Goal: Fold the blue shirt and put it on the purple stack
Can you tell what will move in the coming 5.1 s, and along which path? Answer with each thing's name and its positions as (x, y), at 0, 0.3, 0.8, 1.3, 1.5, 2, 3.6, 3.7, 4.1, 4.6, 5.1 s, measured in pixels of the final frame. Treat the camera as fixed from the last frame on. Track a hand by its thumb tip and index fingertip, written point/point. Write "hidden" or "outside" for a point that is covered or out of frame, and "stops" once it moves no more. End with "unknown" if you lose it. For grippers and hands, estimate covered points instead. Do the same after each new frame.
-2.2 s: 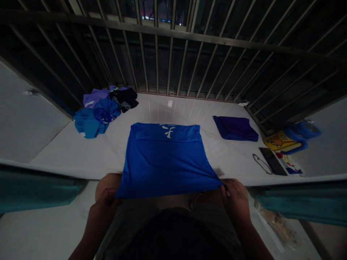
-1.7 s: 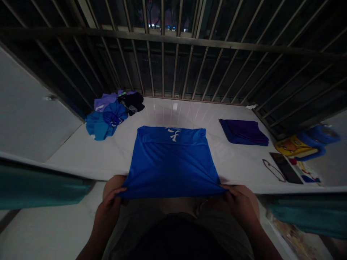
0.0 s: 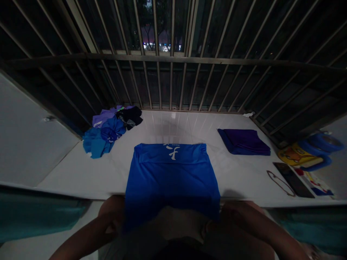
blue shirt with white logo: (172, 181) (172, 172) (173, 171) (176, 162) (176, 163) (176, 155) (177, 176) (178, 174) (178, 159) (178, 160) (183, 149)
left hand: (120, 225)/(122, 220) (139, 163)/(141, 161) (146, 144)/(143, 142) (144, 148)/(147, 147) (143, 158)/(147, 156) (147, 124)/(148, 123) (125, 196)/(132, 194) (128, 190)/(132, 187) (144, 149)/(143, 150) (149, 151)/(144, 152) (142, 156)/(145, 156)
right hand: (227, 208)/(221, 207) (206, 164)/(202, 163) (199, 145)/(197, 143) (209, 147)/(204, 145) (209, 158)/(203, 154) (206, 128)/(203, 127) unknown

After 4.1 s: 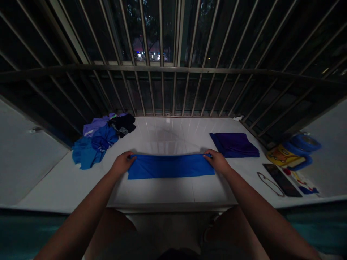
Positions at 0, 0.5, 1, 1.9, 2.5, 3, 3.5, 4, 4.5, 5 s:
blue shirt with white logo: (171, 166) (171, 167) (176, 155) (178, 171) (177, 171) (176, 170) (177, 170) (160, 173) (164, 183) (191, 177)
left hand: (136, 157)/(135, 158) (142, 160)/(136, 161) (133, 165)/(137, 164) (146, 170)/(144, 161) (139, 166)/(139, 158) (159, 183)/(159, 170) (125, 165)/(132, 166) (131, 166)/(137, 170) (131, 166)/(134, 174) (135, 168)/(134, 176)
right hand: (203, 156)/(203, 156) (201, 160)/(202, 158) (221, 163)/(216, 161) (215, 163)/(221, 166) (213, 158)/(221, 160) (208, 152)/(213, 154) (210, 155)/(214, 157) (133, 182)/(133, 177) (155, 208)/(151, 202) (197, 171)/(196, 172)

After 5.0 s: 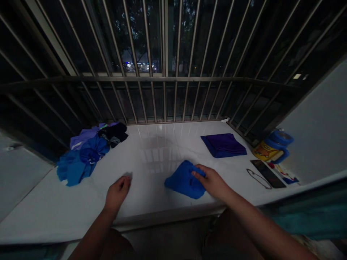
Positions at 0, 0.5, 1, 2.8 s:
blue shirt with white logo: (186, 180) (215, 131) (227, 141) (227, 141)
black garment with gray patches: (114, 134) (114, 134) (114, 134) (128, 136)
left hand: (129, 178)/(128, 186) (129, 178)/(129, 186) (130, 178)/(128, 186) (152, 150)/(147, 153)
right hand: (191, 172)/(190, 174) (220, 120)/(219, 123) unknown

